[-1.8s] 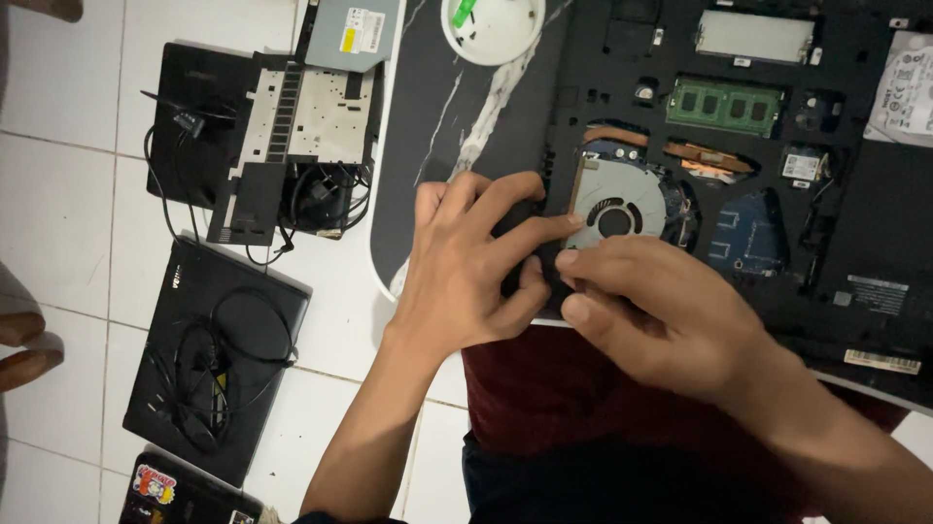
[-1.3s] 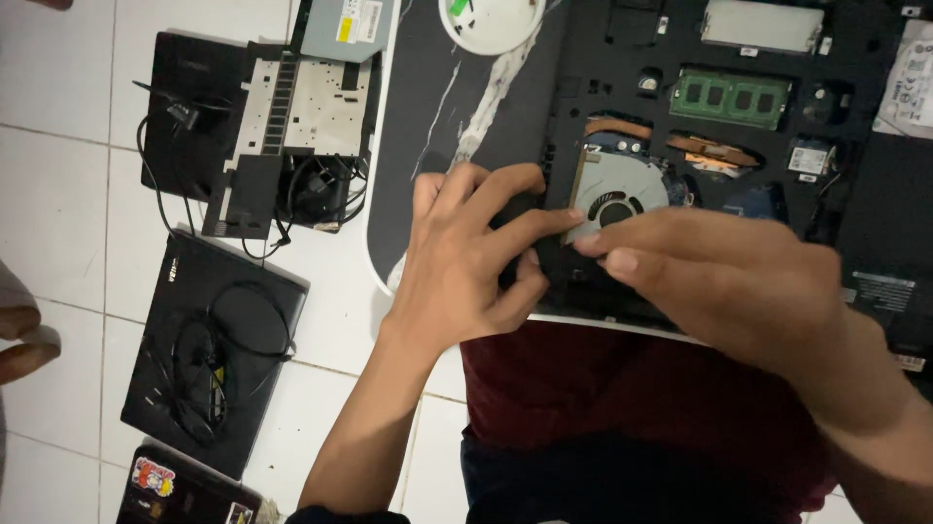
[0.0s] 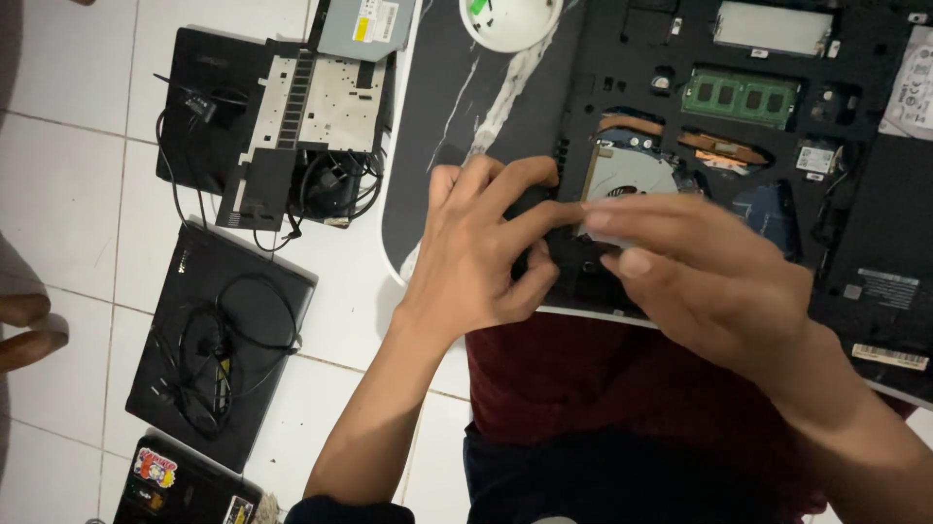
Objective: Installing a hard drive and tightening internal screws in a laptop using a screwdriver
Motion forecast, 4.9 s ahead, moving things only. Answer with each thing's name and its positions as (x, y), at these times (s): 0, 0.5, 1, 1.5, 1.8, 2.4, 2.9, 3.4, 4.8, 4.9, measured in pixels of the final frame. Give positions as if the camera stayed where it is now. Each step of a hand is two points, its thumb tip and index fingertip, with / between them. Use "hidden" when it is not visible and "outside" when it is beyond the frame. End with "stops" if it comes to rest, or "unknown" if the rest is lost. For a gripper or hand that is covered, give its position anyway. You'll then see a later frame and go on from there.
right hand: (616, 272)/(626, 255) (617, 274)/(611, 246) (615, 264)/(620, 241) (620, 266)/(622, 245) (591, 242)/(625, 232) (605, 258)/(613, 245) (606, 267)/(627, 241) (597, 258)/(613, 238) (604, 277)/(624, 249) (637, 304)/(617, 260)

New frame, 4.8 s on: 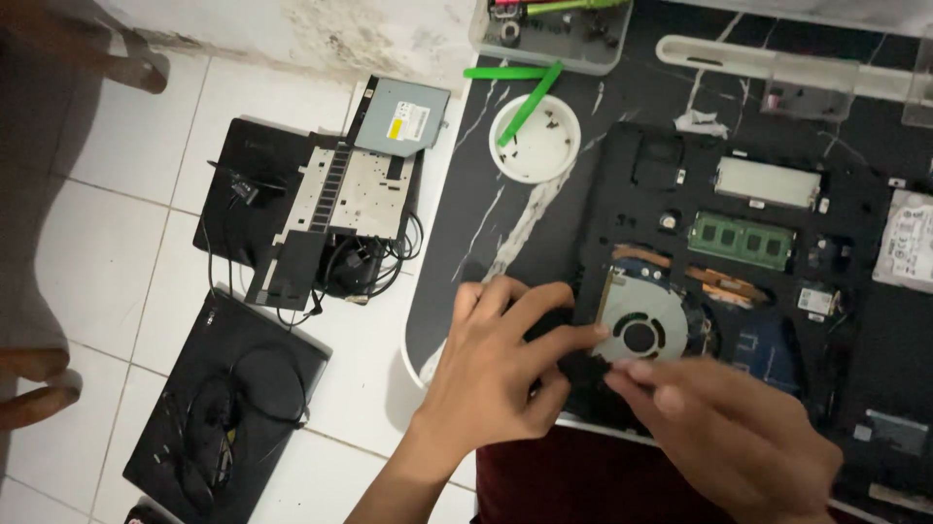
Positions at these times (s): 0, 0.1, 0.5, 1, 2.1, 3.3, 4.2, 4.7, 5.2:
slim dark precision screwdriver: hidden hidden (619, 381) (627, 388) (631, 399) hidden (721, 350) (887, 383) outside
left hand: (549, 364)/(597, 335) (550, 366)/(597, 333) (552, 364)/(594, 330) (550, 366)/(591, 333) (564, 356)/(611, 333) (554, 362)/(606, 337) (607, 364)/(608, 361) (621, 359)/(608, 365) (615, 422)/(624, 344)
right hand: (621, 406)/(640, 385) (654, 441)/(634, 391) (627, 415)/(615, 372) (621, 412)/(600, 372) (605, 413)/(591, 375) (632, 400)/(652, 377) (718, 332)/(750, 329) (911, 368)/outside outside

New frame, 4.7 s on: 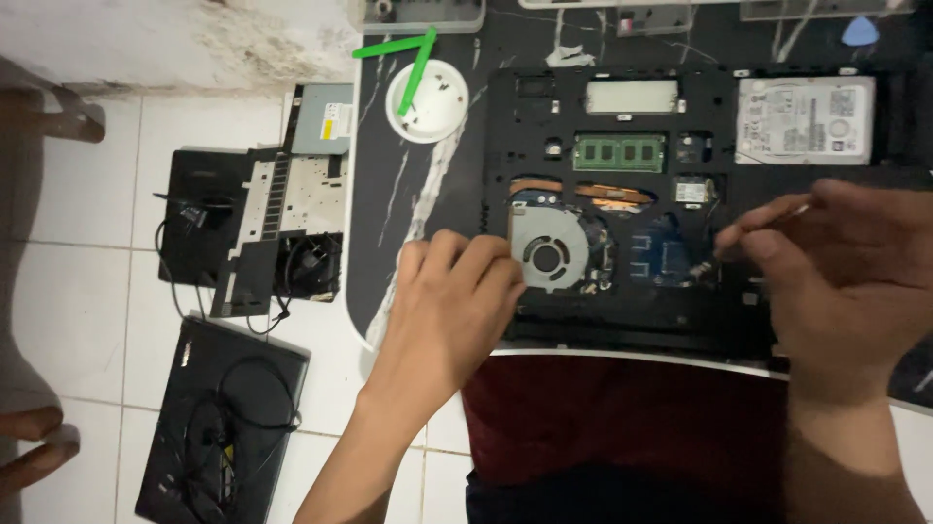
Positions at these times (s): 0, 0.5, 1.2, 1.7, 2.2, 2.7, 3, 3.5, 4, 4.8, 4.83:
slim dark precision screwdriver: (744, 243) outside (532, 266) (523, 277) (514, 287) (521, 281) (503, 278) stops
left hand: (519, 274)/(509, 282) (529, 334)/(523, 262) (527, 338)/(508, 253) (525, 340)/(503, 252) (525, 338)/(502, 255) (524, 338)/(503, 256) (521, 336)/(502, 256) (522, 338)/(503, 255) (520, 338)/(504, 257) (529, 347)/(504, 256) (529, 346)/(504, 255)
right hand: (762, 226)/(828, 189) outside (544, 261)/(557, 233) (522, 286)/(530, 267) (516, 296)/(517, 283) (516, 291)/(522, 277) (498, 285)/(496, 271) (504, 293)/(514, 275) (500, 289)/(501, 274) (511, 288)/(512, 261) (502, 292)/(507, 263)

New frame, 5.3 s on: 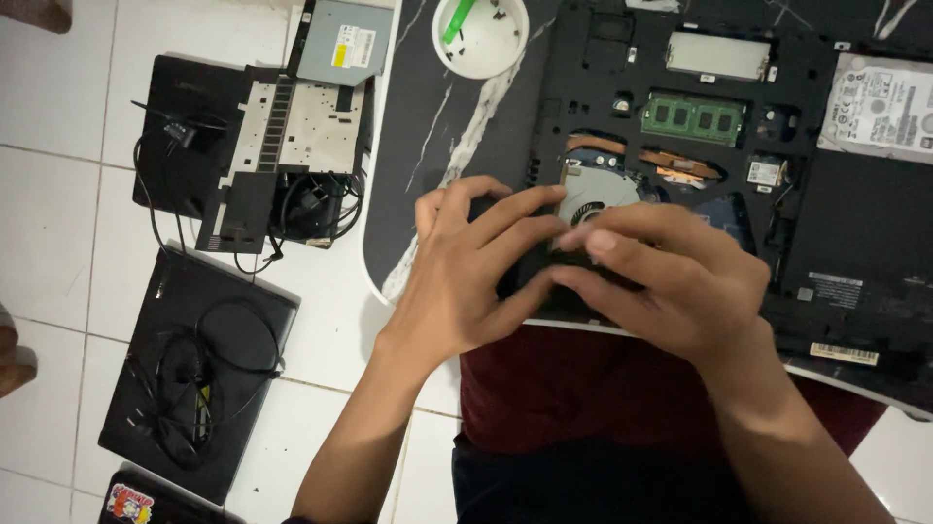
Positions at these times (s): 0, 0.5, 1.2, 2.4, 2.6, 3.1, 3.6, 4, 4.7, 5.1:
left hand: (564, 261)/(563, 226) (562, 241)/(553, 239) (567, 239)/(549, 247) (562, 251)/(565, 242) (572, 246)/(564, 247) (559, 250)/(568, 240) (556, 240)/(557, 245) (569, 237)/(557, 232) (546, 261)/(558, 251) (547, 260)/(566, 250)
right hand: (566, 264)/(588, 241) (581, 267)/(579, 245) (560, 268)/(582, 244) (582, 269)/(588, 253) (587, 250)/(595, 237) (588, 260)/(576, 241) (583, 275)/(571, 259) (587, 260)/(571, 244) (584, 256)/(573, 233) (591, 249)/(594, 230)

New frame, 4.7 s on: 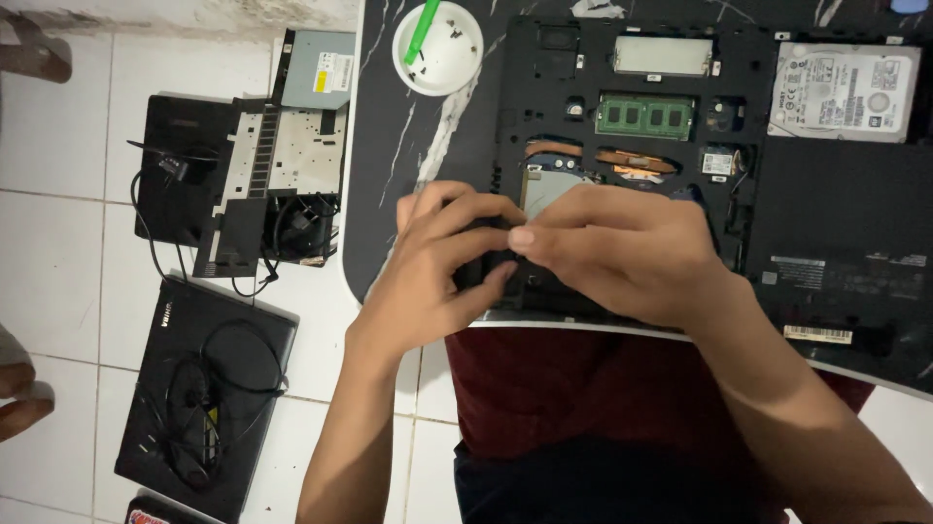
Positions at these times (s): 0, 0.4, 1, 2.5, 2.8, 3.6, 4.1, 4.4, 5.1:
slim dark precision screwdriver: hidden (536, 242) (537, 240) (766, 205) (833, 363) (824, 383) (813, 380) (787, 387) (750, 315)
left hand: (509, 264)/(521, 253) (511, 263)/(528, 252) (510, 264)/(525, 257) (540, 277)/(538, 270) (676, 380)/(656, 364) (725, 385)/(705, 363) (719, 378)/(702, 362) (695, 359)/(692, 349) (682, 294)/(664, 292)
right hand: (536, 257)/(521, 235) (544, 250)/(541, 231) (546, 244)/(538, 219) (784, 200)/(839, 153) (872, 368)/(921, 347) (852, 388)/outside (826, 387)/(927, 388) (776, 389)/(876, 393) (745, 327)/(803, 317)

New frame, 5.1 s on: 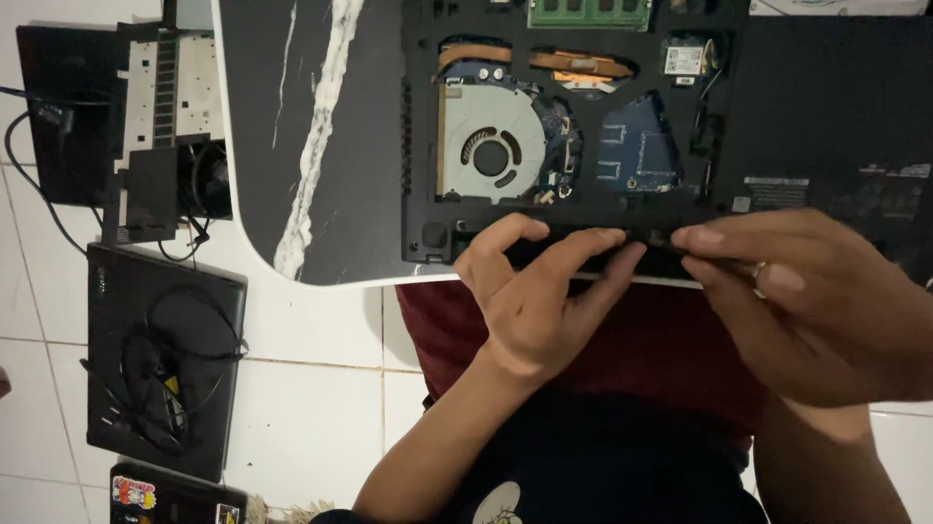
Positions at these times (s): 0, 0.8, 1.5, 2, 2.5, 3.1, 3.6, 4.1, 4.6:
slim dark precision screwdriver: (707, 256) (695, 249) (793, 203) (819, 231) (732, 231) (718, 246) (699, 255) (686, 254) (705, 258)
left hand: (632, 232)/(608, 232) (578, 250)/(521, 257) (588, 260)/(553, 256) (627, 241)/(615, 237) (605, 242)/(567, 232) (557, 245)/(499, 206) (568, 241)/(517, 184) (569, 240)/(515, 186) (563, 230)/(516, 185)
right hand: (706, 267)/(767, 260) (685, 253)/(755, 256) (805, 195)/(806, 183) (847, 222)/(845, 207) (722, 226)/(827, 222) (705, 248)/(773, 256) (692, 261)/(735, 281) (683, 260)/(714, 272) (697, 259)/(709, 255)

